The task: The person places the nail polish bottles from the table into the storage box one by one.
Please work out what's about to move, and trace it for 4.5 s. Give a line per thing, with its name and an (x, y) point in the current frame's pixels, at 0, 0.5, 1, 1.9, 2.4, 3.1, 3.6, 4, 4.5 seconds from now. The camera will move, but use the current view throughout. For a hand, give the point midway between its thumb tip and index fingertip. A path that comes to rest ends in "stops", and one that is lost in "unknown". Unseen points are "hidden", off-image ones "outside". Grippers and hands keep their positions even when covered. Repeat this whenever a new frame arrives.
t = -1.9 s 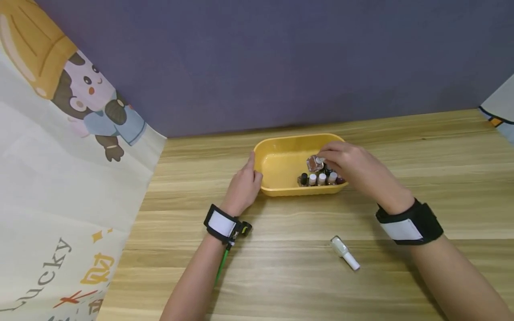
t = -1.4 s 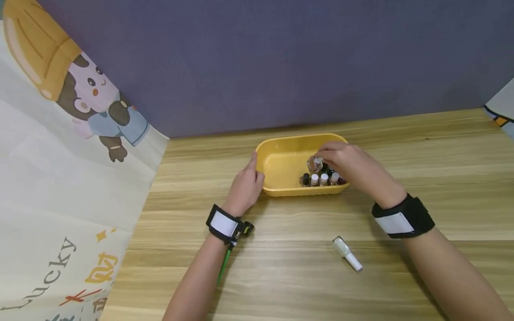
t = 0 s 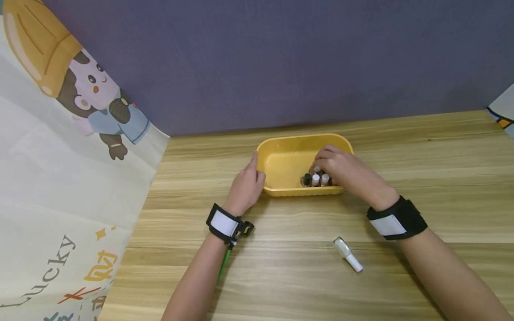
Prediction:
pale cream nail polish bottle with white cap: (347, 254) (347, 254) (347, 254) (347, 254) (347, 254) (340, 240) (338, 237) (334, 233) (326, 224)
right hand: (326, 169) (325, 168) (326, 183) (343, 233) (351, 249) (345, 246) (350, 242) (347, 237) (341, 228)

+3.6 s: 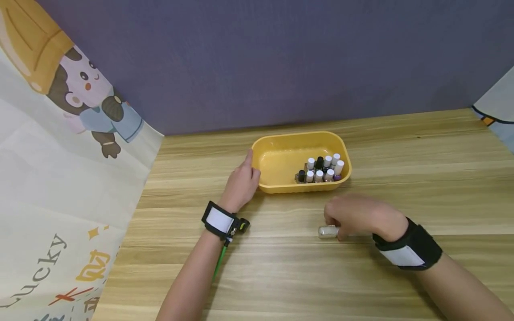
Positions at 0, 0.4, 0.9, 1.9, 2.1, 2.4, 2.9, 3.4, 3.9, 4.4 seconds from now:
pale cream nail polish bottle with white cap: (332, 232) (328, 228) (320, 219) (309, 200) (308, 198) (304, 195) (304, 192) (300, 181) (295, 168) (296, 166)
right hand: (344, 236) (341, 232) (335, 222) (318, 199) (315, 199) (310, 196) (311, 192) (307, 181) (302, 168) (303, 165)

